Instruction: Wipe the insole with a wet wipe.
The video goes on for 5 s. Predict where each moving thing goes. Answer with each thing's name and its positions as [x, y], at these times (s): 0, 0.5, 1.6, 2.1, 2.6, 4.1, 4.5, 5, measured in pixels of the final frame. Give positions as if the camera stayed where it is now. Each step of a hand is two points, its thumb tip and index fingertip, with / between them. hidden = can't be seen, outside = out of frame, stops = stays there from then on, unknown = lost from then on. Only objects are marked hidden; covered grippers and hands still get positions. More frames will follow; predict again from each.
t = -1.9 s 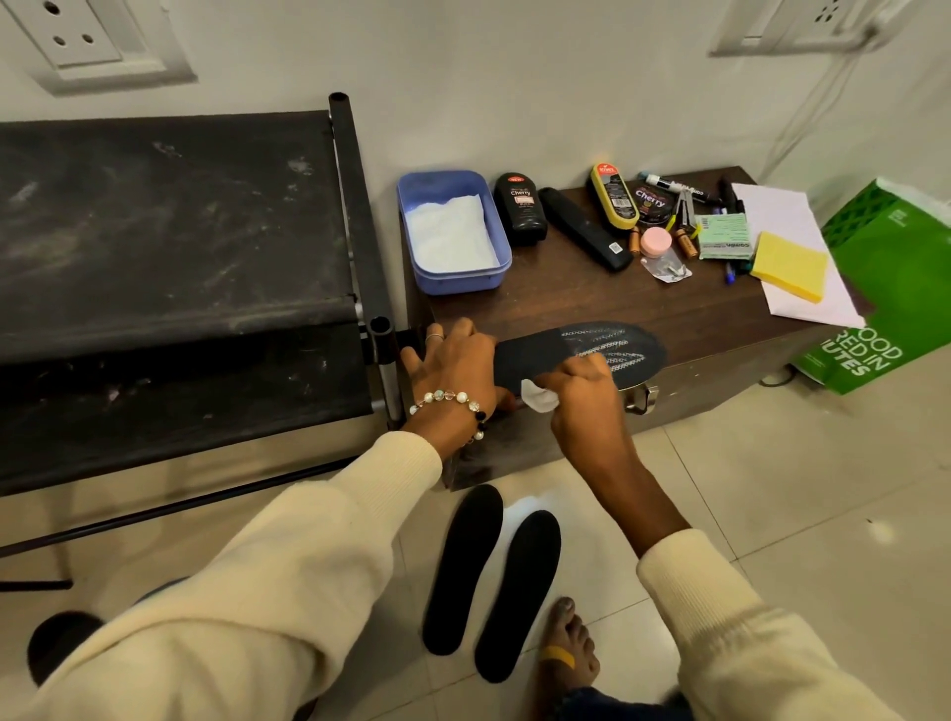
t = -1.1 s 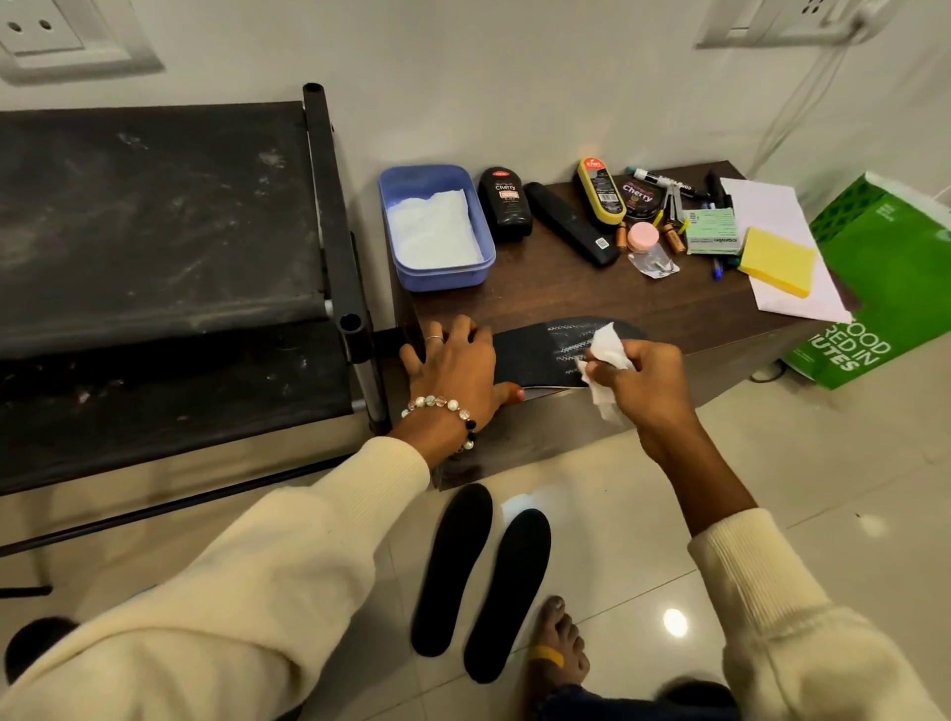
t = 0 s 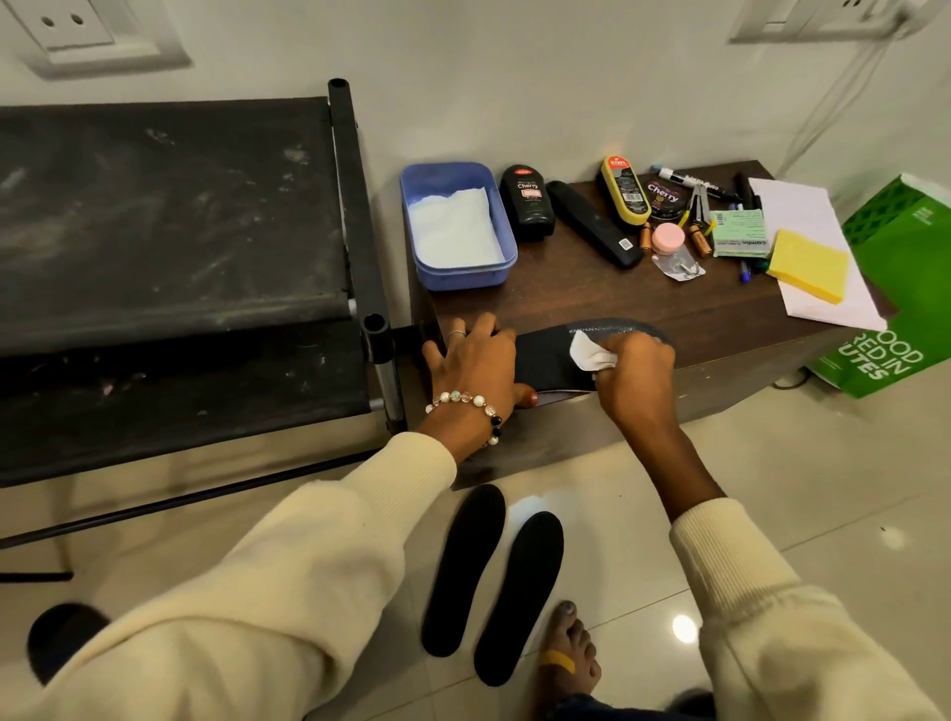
white wet wipe: [591, 352] [553, 353] [566, 322] [556, 325] [551, 335] [574, 385] [603, 380] [648, 348]
left hand: [537, 394]/[514, 337] [530, 393]/[512, 338] [529, 393]/[512, 343] [527, 392]/[513, 344] [531, 391]/[525, 336] [534, 394]/[525, 330] [534, 395]/[528, 336] [554, 399]/[539, 338]
right hand: [605, 366]/[602, 349] [578, 358]/[563, 339] [588, 332]/[590, 325] [577, 335]/[578, 329] [575, 342]/[573, 343] [588, 383]/[578, 373] [603, 392]/[604, 381] [629, 342]/[635, 332]

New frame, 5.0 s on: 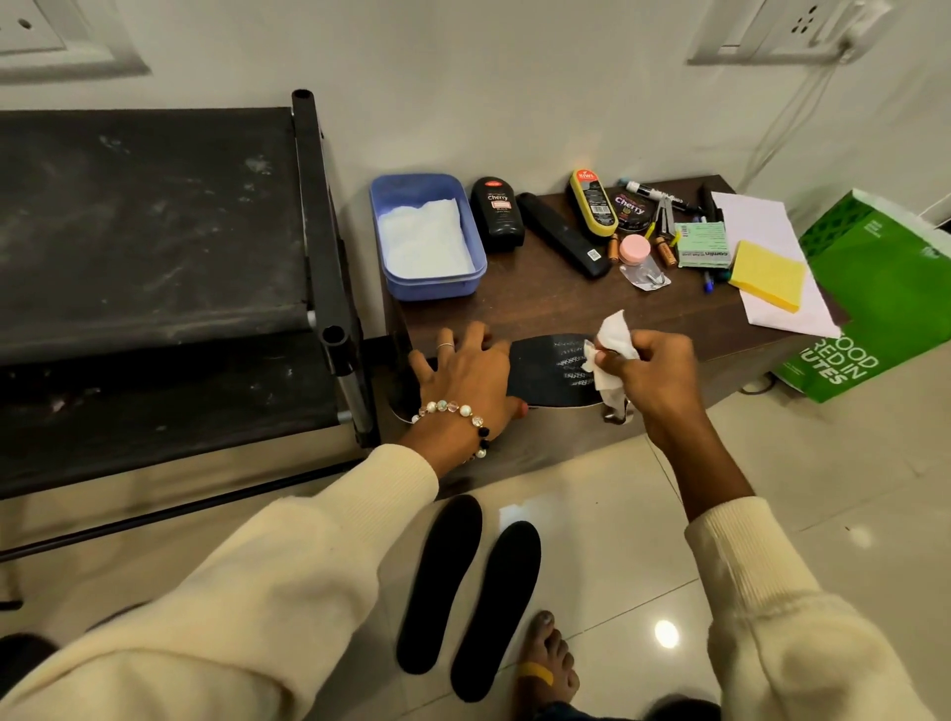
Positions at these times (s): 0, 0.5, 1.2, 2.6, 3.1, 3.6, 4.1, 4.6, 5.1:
white wet wipe: [614, 357] [561, 349] [550, 337] [594, 336] [593, 346] [555, 358] [609, 362] [624, 369] [627, 370]
left hand: [523, 408]/[508, 348] [516, 400]/[499, 329] [512, 400]/[497, 332] [518, 402]/[490, 308] [518, 400]/[491, 309] [515, 400]/[492, 313] [518, 399]/[495, 318] stops
right hand: [595, 351]/[602, 341] [575, 366]/[573, 350] [569, 348]/[561, 349] [612, 350]/[610, 344] [612, 360]/[609, 344] [568, 367]/[558, 354] [623, 384]/[620, 366] [631, 390]/[629, 370] [637, 384]/[630, 367]

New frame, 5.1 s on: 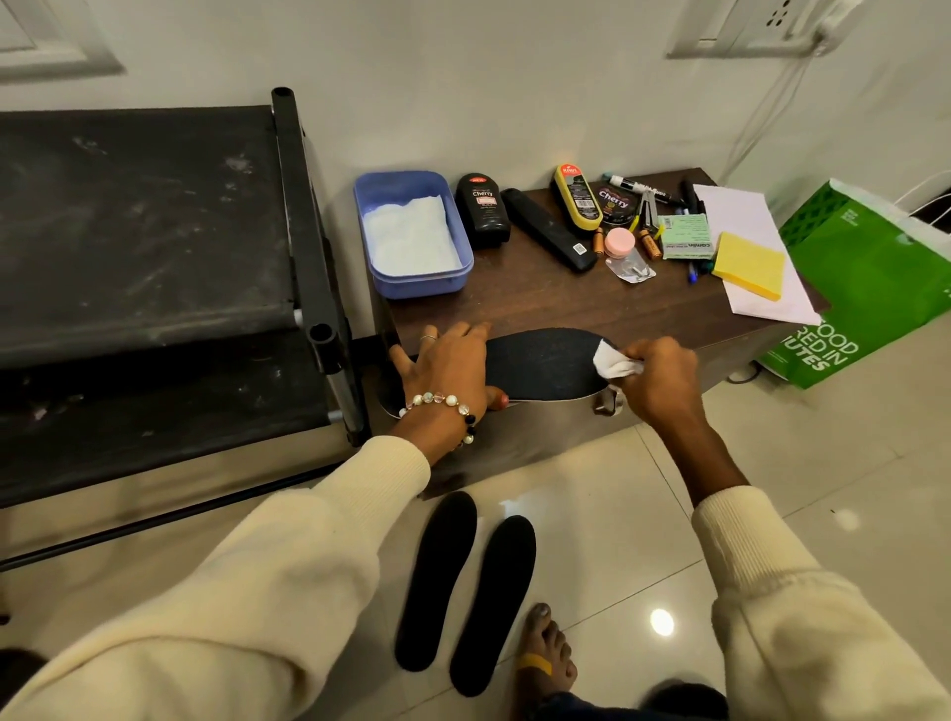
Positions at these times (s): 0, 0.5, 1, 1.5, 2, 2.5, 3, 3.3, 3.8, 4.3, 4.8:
black insole: [508, 366] [508, 365] [507, 366] [508, 366] [500, 371] [503, 358] [501, 366] [504, 364] [536, 383] outside outside
white wet wipe: [615, 361] [580, 372] [589, 349] [617, 335] [528, 357] [494, 388] [557, 346] [480, 370] [599, 441] [146, 568] outside
left hand: [509, 395]/[487, 318] [509, 393]/[485, 318] [509, 394]/[486, 320] [509, 395]/[486, 321] [490, 407]/[464, 287] [483, 394]/[466, 292] [479, 419]/[467, 295] [473, 401]/[458, 290] [524, 466]/[479, 333] outside outside
right hand: [625, 375]/[618, 359] [585, 380]/[581, 363] [603, 359]/[602, 343] [626, 350]/[631, 343] [538, 351]/[524, 341] [506, 388]/[490, 364] [573, 355]/[569, 341] [494, 373]/[492, 378] [612, 406]/[597, 412] outside outside

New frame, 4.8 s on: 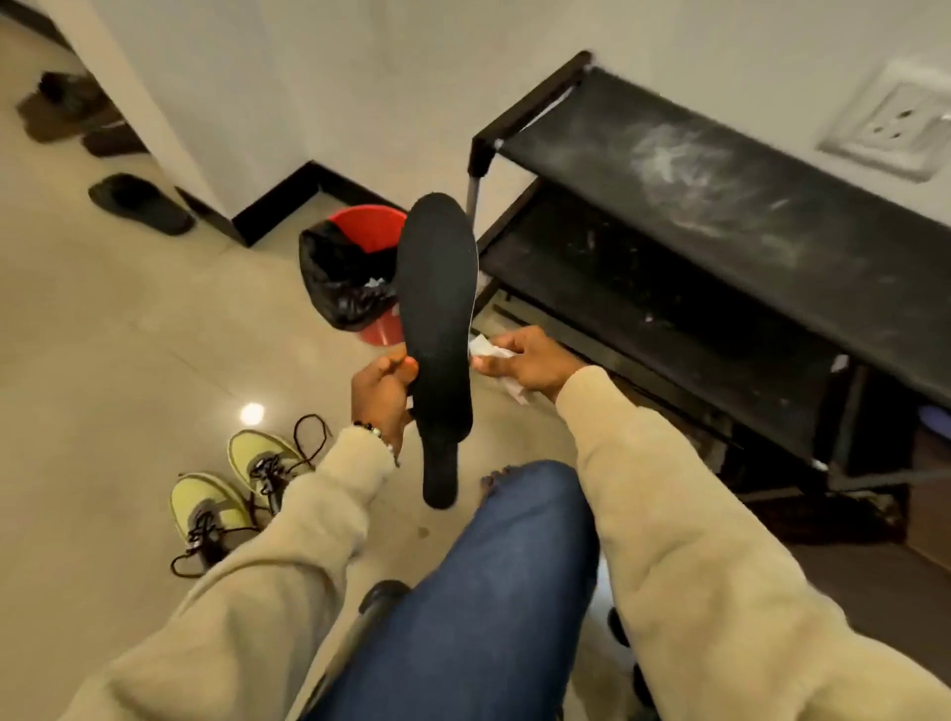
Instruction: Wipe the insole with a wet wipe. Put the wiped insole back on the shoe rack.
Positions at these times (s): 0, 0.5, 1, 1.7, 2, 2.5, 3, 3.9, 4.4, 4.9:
black insole: [438, 317] [391, 448] [393, 443] [403, 427] [407, 419] [407, 419] hidden hidden hidden hidden
black insole: [652, 598] [652, 598] [652, 598] [652, 598] [652, 598] [652, 598] [652, 598] [673, 603] [738, 600] [678, 497]
black insole: [677, 662] [677, 662] [677, 662] [677, 662] [677, 662] [677, 662] [677, 662] [696, 655] [775, 663] [730, 572]
white wet wipe: [496, 361] [456, 442] [471, 445] [673, 438] [932, 538] outside outside stops
left hand: [412, 367]/[421, 357] [370, 464]/[374, 456] [380, 462]/[366, 460] [602, 372]/[609, 369] [787, 471]/[796, 469] [863, 536]/[878, 538] [727, 590]/[738, 594] [660, 609]/[648, 599] [710, 615]/[710, 615] [644, 537]/[650, 521]
right hand: [473, 363]/[479, 369] [442, 447]/[443, 444] [461, 452]/[462, 432] [673, 467]/[675, 433] [946, 551]/outside outside [790, 670]/[786, 671] [732, 673]/[732, 694] outside/[815, 708] [773, 637]/[765, 620]

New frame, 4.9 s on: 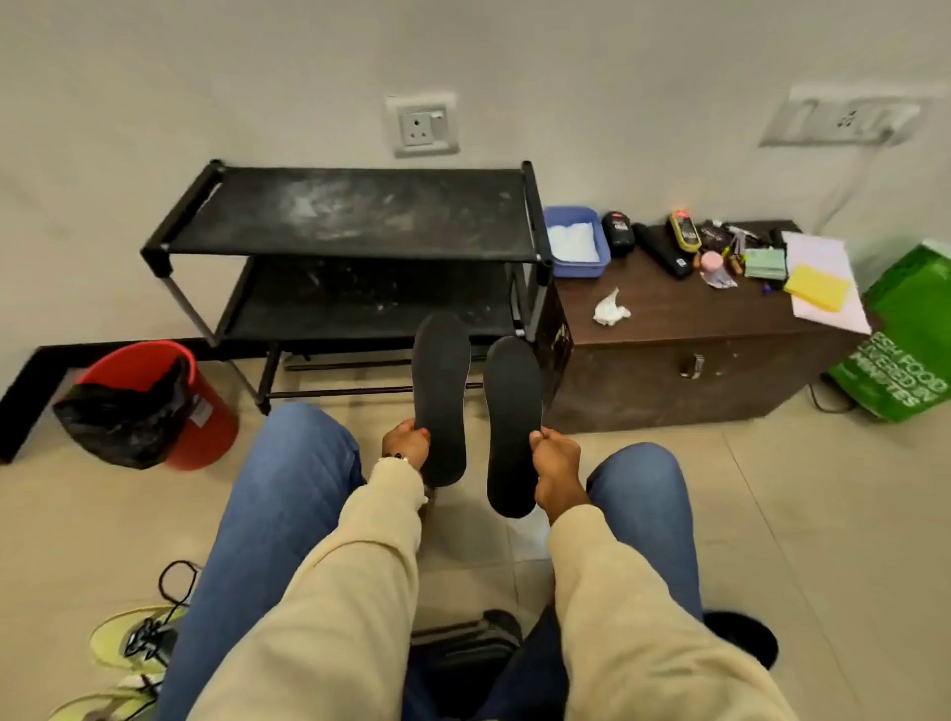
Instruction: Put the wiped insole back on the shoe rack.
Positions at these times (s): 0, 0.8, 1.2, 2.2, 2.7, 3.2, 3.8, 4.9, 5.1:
black insole: hidden hidden hidden hidden [260, 517] [266, 526] [176, 461] [304, 326] [307, 323]
black insole: [441, 398] [409, 313] [408, 313] [399, 309] stops
black insole: [513, 425] [469, 317] [460, 316] [455, 305] stops
black insole: [271, 462] [271, 462] [271, 462] [271, 462] [301, 495] [301, 499] [219, 407] [357, 320] [356, 317]
left hand: [422, 433]/[430, 424] [391, 320]/[395, 311] [389, 316]/[388, 306] [260, 426]/[266, 417] [281, 523]/[248, 543] [271, 531]/[259, 546] [155, 469]/[164, 476] [277, 304]/[277, 300] [282, 302]/[282, 301]
right hand: [526, 437]/[525, 433] [484, 304]/[473, 295] [471, 297]/[474, 295] [306, 412]/[309, 414] [300, 497]/[326, 470] [297, 501]/[313, 493] [223, 400]/[220, 389] [370, 285]/[380, 281] [370, 279]/[382, 273]

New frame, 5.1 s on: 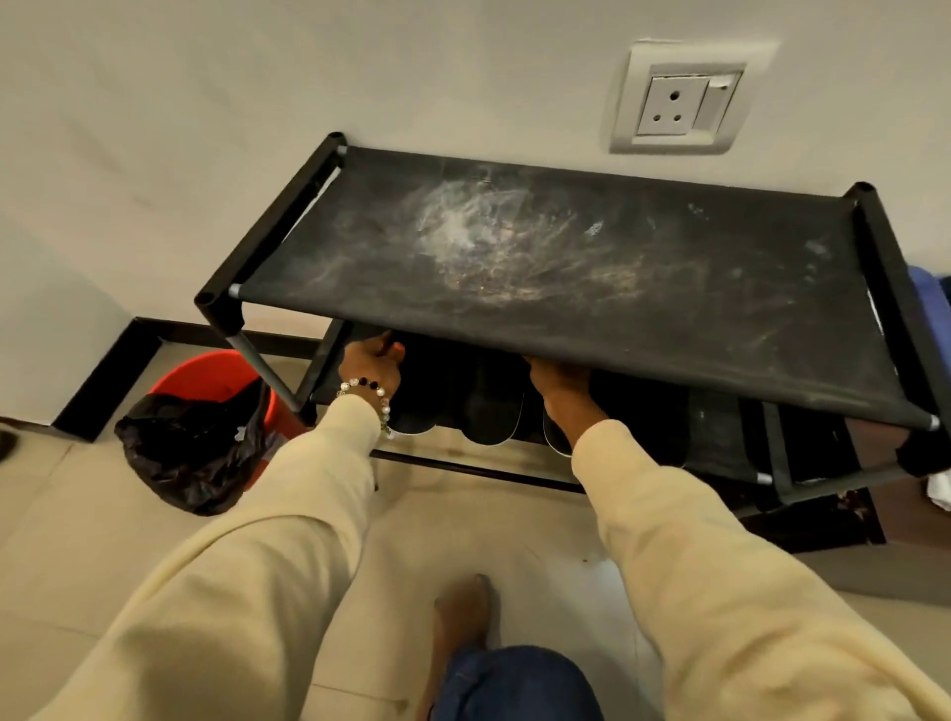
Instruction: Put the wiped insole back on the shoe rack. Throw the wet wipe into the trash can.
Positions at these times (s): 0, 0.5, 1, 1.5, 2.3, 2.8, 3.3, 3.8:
white wet wipe: [941, 489] [941, 489] [941, 489] outside [658, 564] [199, 482] [168, 446] [114, 489]
left hand: [396, 351]/[394, 344] [400, 353]/[394, 336] [630, 492]/[647, 483] [906, 564]/[916, 557] [620, 536]/[624, 531] [161, 493]/[164, 481] [136, 476]/[145, 461] [303, 440]/[321, 432]
right hand: [525, 340]/[541, 328] [533, 356]/[532, 355] [703, 500]/[697, 500] outside [664, 538]/[657, 537] [205, 481]/[208, 466] [202, 429]/[193, 426] [373, 460]/[361, 453]

